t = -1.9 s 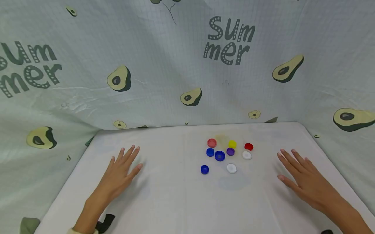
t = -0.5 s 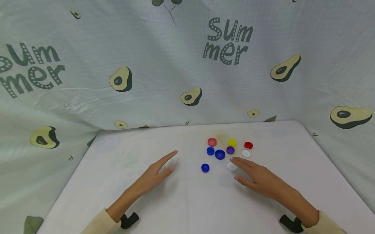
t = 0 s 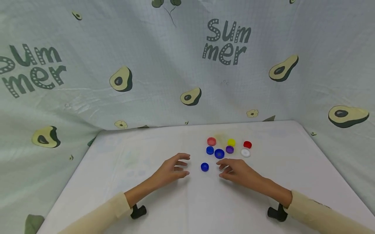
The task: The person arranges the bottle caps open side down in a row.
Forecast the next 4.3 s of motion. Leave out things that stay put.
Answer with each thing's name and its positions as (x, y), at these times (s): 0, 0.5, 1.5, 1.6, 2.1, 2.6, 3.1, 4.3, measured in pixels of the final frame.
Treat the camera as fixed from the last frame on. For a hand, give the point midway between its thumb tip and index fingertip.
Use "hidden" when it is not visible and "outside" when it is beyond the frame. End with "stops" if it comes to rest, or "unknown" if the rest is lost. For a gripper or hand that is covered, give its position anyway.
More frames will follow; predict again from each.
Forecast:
dark blue bottle cap: (204, 167) (204, 167) (206, 165) (206, 163) (206, 157) (202, 156) (192, 154) (171, 152)
left hand: (187, 165) (196, 170) (203, 164) (203, 164) (202, 157) (198, 156) (188, 154) (166, 152)
right hand: (216, 172) (210, 171) (205, 166) (206, 166) (204, 159) (200, 157) (191, 156) (169, 152)

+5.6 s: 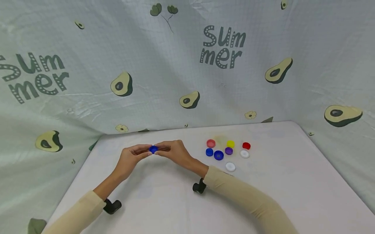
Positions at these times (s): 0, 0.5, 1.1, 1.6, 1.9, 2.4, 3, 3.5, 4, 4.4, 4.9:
dark blue bottle cap: (154, 150) (150, 150) (146, 145) (145, 144) (145, 143) (145, 141) (145, 144) (146, 144) (145, 146) (146, 149) (146, 151)
left hand: (150, 149) (145, 149) (142, 146) (140, 143) (139, 141) (141, 142) (141, 144) (143, 144) (141, 147) (143, 149) (143, 152)
right hand: (153, 150) (149, 150) (145, 146) (145, 145) (144, 144) (142, 140) (142, 144) (143, 145) (143, 147) (145, 149) (145, 151)

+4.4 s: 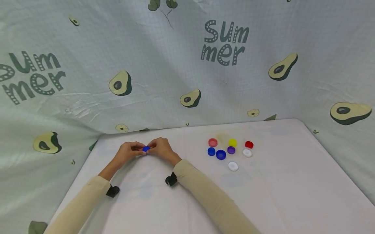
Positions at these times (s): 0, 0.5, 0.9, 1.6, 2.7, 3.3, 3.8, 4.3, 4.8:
left hand: (143, 149) (144, 152) (143, 153) (144, 152) (187, 154) (204, 156) (217, 162) (220, 164) (225, 167)
right hand: (145, 148) (145, 151) (145, 151) (150, 150) (220, 156) (235, 160) (235, 164) stops

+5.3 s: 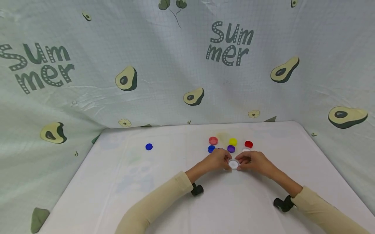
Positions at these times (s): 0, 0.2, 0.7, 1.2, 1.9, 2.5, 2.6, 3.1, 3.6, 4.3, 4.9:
white bottle cap: (234, 164) (234, 164) (232, 157) (224, 153) (217, 152) (210, 151) (208, 151) (202, 151) (194, 151) (179, 152) (174, 148)
left hand: (229, 165) (230, 165) (228, 158) (222, 155) (214, 153) (207, 152) (206, 152) (199, 152) (191, 152) (175, 153) (170, 149)
right hand: (234, 165) (234, 164) (233, 159) (226, 156) (218, 154) (211, 152) (210, 152) (203, 152) (195, 152) (180, 153) (173, 148)

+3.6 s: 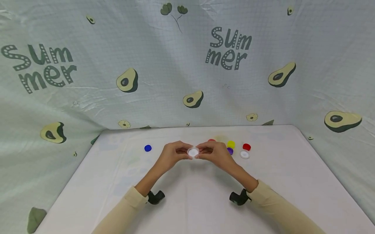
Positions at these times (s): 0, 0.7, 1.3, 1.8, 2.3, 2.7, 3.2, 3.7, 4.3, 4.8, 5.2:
white bottle cap: (193, 152) (178, 153) (173, 149) (167, 144) (160, 142) (157, 143) (156, 143) (156, 144) (155, 147) stops
left hand: (190, 153) (175, 154) (169, 150) (161, 142) (155, 143) (152, 144) (151, 144) (151, 145) (151, 147) (152, 147) (156, 144)
right hand: (194, 153) (179, 154) (172, 149) (166, 145) (159, 142) (156, 145) (155, 146) (155, 145) (155, 148) (156, 148) (165, 146)

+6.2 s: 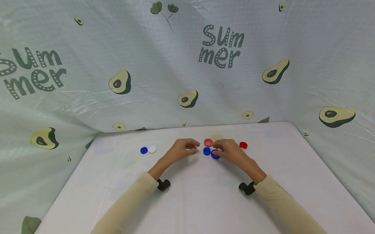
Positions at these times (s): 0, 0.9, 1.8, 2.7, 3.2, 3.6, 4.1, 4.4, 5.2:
blue bottle cap: (207, 151) (206, 151) (208, 150) (206, 147) (208, 150) (208, 149) (202, 146) (197, 146) (187, 145)
left hand: (196, 148) (200, 151) (203, 150) (203, 148) (204, 150) (204, 149) (197, 147) (191, 146) (183, 146)
right hand: (209, 150) (206, 150) (206, 153) (205, 149) (208, 151) (208, 150) (202, 148) (197, 148) (187, 145)

